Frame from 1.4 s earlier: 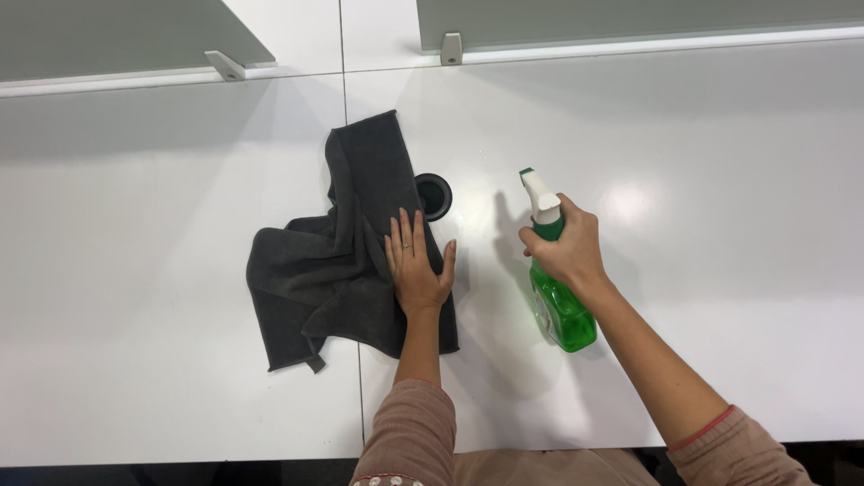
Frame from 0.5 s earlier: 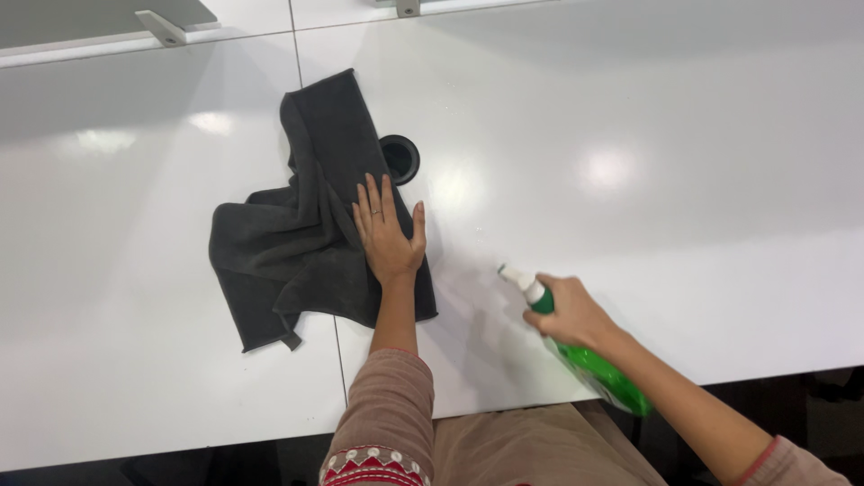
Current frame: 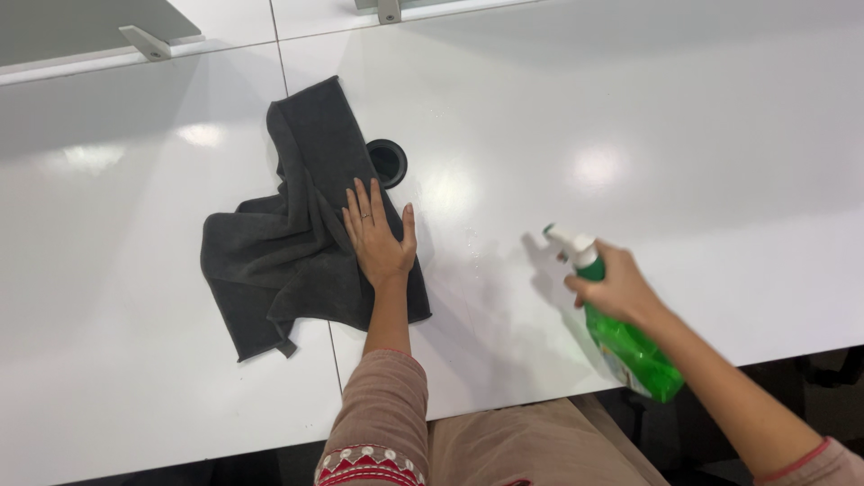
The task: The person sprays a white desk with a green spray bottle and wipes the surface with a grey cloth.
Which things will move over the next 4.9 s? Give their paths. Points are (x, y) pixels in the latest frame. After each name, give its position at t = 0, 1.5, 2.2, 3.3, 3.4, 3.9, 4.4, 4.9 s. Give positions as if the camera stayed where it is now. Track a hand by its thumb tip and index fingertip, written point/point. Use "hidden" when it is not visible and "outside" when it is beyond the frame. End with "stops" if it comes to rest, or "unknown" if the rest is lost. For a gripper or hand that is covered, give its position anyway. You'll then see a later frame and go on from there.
green spray bottle: (620, 328) (694, 292) (738, 220) (711, 219) stops
dark grey cloth: (309, 236) (309, 236) (309, 236) (309, 236) (298, 254) (253, 227) (241, 145) (266, 81)
left hand: (408, 205)/(372, 181) (389, 220)/(358, 194) (374, 222)/(354, 195) (372, 223)/(352, 196) (375, 226)/(358, 197) (312, 156)/(304, 114) (337, 92)/(339, 50) (413, 50)/(419, 10)
right hand: (568, 284)/(571, 262) (682, 256)/(692, 226) (760, 201)/(836, 177) (727, 234)/(851, 213) (689, 254)/(770, 261) (538, 120)/(550, 106) (540, 38)/(559, 6) (514, 24)/outside

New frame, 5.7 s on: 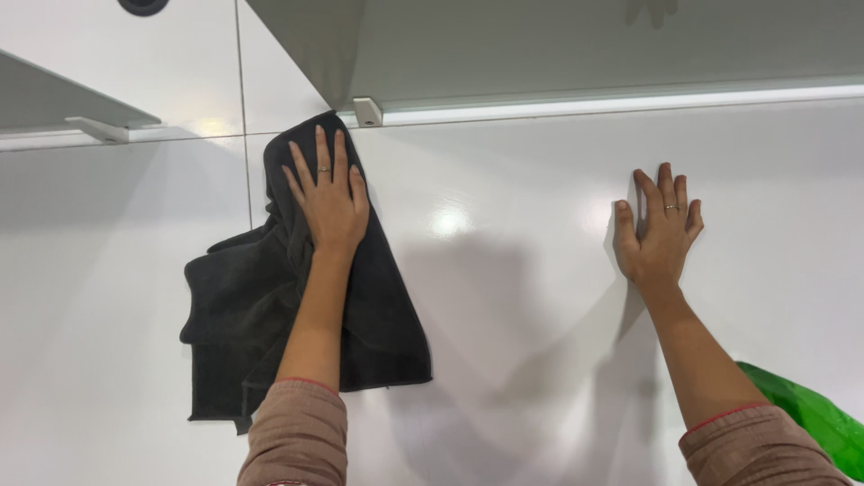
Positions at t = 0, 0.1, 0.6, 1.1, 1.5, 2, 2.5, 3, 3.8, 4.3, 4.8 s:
dark grey cloth: (300, 290) (305, 291) (353, 291) (369, 284) (387, 275) (387, 281) (370, 281) (340, 284) (414, 335) stops
left hand: (355, 172)/(339, 132) (364, 175)/(344, 137) (497, 229)/(485, 187) (513, 212)/(505, 170) (509, 157)/(499, 112) (527, 231)/(518, 191) (469, 184)/(459, 142) (389, 189)/(374, 151) (548, 321)/(539, 282) (540, 287)/(533, 246) (542, 281)/(531, 244)
right hand: (619, 204)/(637, 175) (629, 203)/(636, 175) (623, 207)/(629, 177) (615, 202)/(624, 170) (612, 206)/(621, 176) (613, 205)/(621, 174) (615, 208)/(624, 177) (618, 206)/(626, 176) (617, 205)/(626, 175) (611, 208)/(620, 179) (608, 208)/(615, 178)

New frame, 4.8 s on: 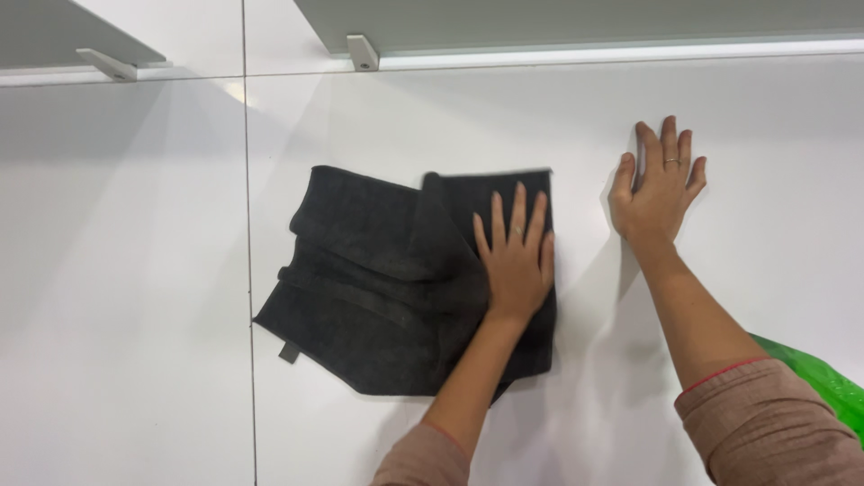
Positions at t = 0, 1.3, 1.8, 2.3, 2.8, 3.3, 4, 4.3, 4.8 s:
dark grey cloth: (416, 283) (343, 384) (414, 390) (443, 393) (415, 435) (341, 429) (249, 433) (276, 452) (365, 444)
left hand: (550, 237)/(541, 197) (420, 365)/(408, 327) (559, 359)/(547, 318) (587, 365)/(581, 327) outside/(558, 451) (426, 457)/(411, 415) (339, 432)/(315, 400) (410, 431)/(395, 394) (517, 439)/(509, 400)
right hand: (628, 161)/(639, 128) (627, 327)/(630, 300) (646, 359)/(654, 329) (645, 371)/(654, 340) (619, 360)/(628, 330) (608, 361)/(615, 331) (587, 365)/(595, 335) (550, 357)/(559, 328) (534, 335)/(534, 307)

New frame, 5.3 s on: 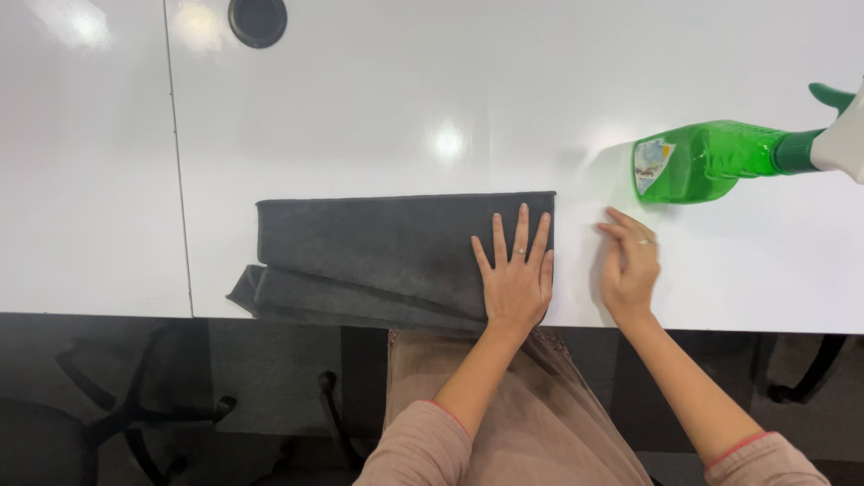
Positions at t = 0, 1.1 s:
green spray bottle: (729, 157) (700, 142)
dark grey cloth: (398, 259) (382, 238)
left hand: (550, 255)/(545, 217) (508, 160)/(502, 118)
right hand: (615, 239)/(602, 228) (601, 183)/(652, 170)

